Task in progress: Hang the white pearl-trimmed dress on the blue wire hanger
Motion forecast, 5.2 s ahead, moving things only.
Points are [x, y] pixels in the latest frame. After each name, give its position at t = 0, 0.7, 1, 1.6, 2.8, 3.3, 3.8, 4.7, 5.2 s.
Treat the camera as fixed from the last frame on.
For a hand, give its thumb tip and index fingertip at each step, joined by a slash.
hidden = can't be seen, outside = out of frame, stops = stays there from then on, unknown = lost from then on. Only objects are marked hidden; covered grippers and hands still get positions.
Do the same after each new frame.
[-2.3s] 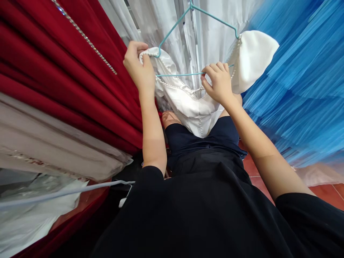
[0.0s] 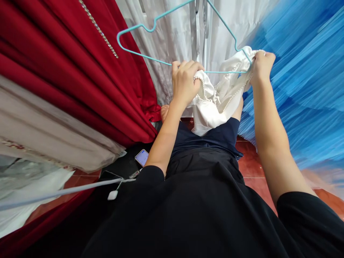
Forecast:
white pearl-trimmed dress: [211, 111] [213, 110] [206, 112] [204, 110] [195, 114] [195, 115] [194, 117] [194, 115] [186, 112]
left hand: [199, 79]/[207, 76] [200, 76]/[203, 74] [198, 78]/[204, 75] [200, 76]/[202, 73] [164, 72]/[166, 72] [178, 68]/[174, 70] unknown
right hand: [258, 54]/[255, 58] [261, 48]/[255, 45] [229, 66]/[223, 62] [213, 64]/[207, 49] [209, 66]/[216, 74] [208, 65]/[215, 74] [209, 67]/[217, 74] [208, 65]/[215, 73] [211, 66]/[218, 74]

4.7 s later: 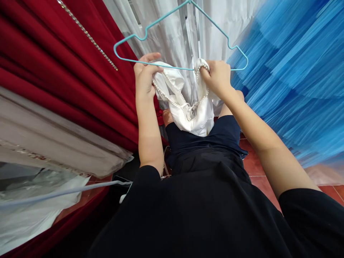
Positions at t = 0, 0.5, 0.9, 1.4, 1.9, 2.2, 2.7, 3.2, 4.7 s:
white pearl-trimmed dress: [193, 116] [185, 114] [189, 115] [194, 115] [201, 116] [203, 108] [200, 110] [200, 110] [197, 106]
blue wire hanger: [186, 42] [189, 42] [192, 42] [193, 42] [191, 45] [194, 42] [193, 45] [192, 40] [194, 42]
left hand: [161, 72]/[157, 55] [117, 50]/[108, 37] [130, 18]/[128, 3] [197, 58]/[199, 70] [202, 68]/[203, 75] [201, 70]/[202, 76] [203, 70]/[202, 77] [201, 71]/[201, 76] [126, 41]/[127, 27]
right hand: [202, 67]/[210, 74] [205, 67]/[213, 75] [205, 68]/[211, 76] [205, 68]/[212, 75] [257, 70]/[255, 56] [275, 60]/[284, 45] [238, 32]/[237, 19] [204, 61]/[204, 66] [198, 70]/[200, 77]

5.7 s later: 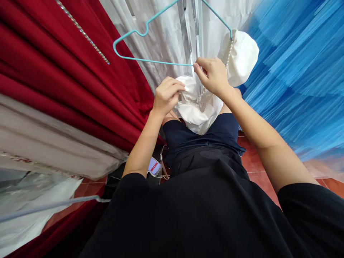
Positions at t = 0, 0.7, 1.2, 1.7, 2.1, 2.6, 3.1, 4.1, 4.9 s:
white pearl-trimmed dress: [202, 111] [205, 110] [205, 110] [208, 109] [208, 109] [206, 104] [200, 106] [185, 112] [189, 113]
blue wire hanger: [187, 36] [185, 35] [184, 38] [185, 37] [185, 40] [186, 37] [191, 34] [190, 34] [194, 34]
left hand: [178, 88]/[185, 90] [192, 65]/[200, 62] [191, 66]/[197, 69] [191, 67]/[197, 69] [190, 67]/[195, 69] [191, 68]/[198, 69] [192, 72]/[196, 70] [107, 43]/[101, 22] [148, 27]/[147, 17]
right hand: [194, 62]/[199, 73] [195, 62]/[194, 62] [213, 65]/[213, 73] [251, 43]/[250, 47] [262, 49]/[258, 57] [230, 79]/[222, 81] [206, 70]/[204, 74] [209, 70]/[203, 69] [209, 73]/[204, 70]

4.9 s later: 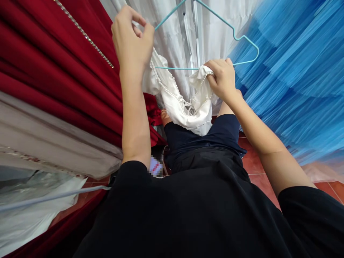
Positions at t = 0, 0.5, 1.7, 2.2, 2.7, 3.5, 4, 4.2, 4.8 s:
white pearl-trimmed dress: [189, 115] [193, 116] [199, 105] [199, 107] [199, 109] [197, 111] [197, 108] [197, 109] [200, 112]
blue wire hanger: [193, 39] [194, 38] [191, 39] [193, 38] [192, 38] [192, 40] [192, 40] [194, 40] [187, 40]
right hand: [209, 75]/[203, 73] [209, 75]/[203, 73] [254, 34]/[261, 26] unknown

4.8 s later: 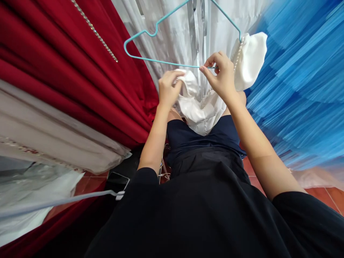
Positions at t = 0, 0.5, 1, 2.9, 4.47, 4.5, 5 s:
white pearl-trimmed dress: [203, 111] [207, 113] [208, 113] [210, 114] [204, 106] [204, 106] [194, 116]
left hand: [180, 80]/[185, 76] [199, 70]/[203, 69] [201, 75]/[203, 70] [193, 80]/[200, 73] [194, 79]/[201, 67] [193, 80]/[200, 66] [138, 69]/[134, 65]
right hand: [201, 67]/[205, 68] [204, 67]/[205, 71] [244, 53]/[246, 33] [261, 46]/[258, 41] [214, 70]/[212, 70] [214, 71]/[212, 70] [214, 71]/[212, 63]

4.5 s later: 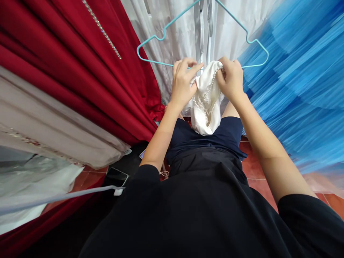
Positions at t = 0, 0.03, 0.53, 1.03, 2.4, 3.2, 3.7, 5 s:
white pearl-trimmed dress: [206, 106] [206, 106] [196, 116] [192, 111] [197, 115] [201, 118] [206, 104] [203, 109]
blue wire hanger: [204, 37] [205, 37] [205, 34] [206, 33] [213, 37] [210, 37] stops
left hand: [197, 80]/[206, 68] [197, 80]/[204, 67] [142, 67]/[139, 63] [129, 23]/[124, 24] [159, 29]/[166, 21] [201, 66]/[202, 69] [199, 69]/[203, 71] [203, 68]/[203, 71]
right hand: [217, 72]/[216, 72] [218, 72]/[217, 71] [218, 73]/[216, 64] [220, 73]/[217, 65] [218, 75]/[221, 70] [245, 84]/[248, 85] [286, 44]/[292, 36] [268, 24]/[258, 21]

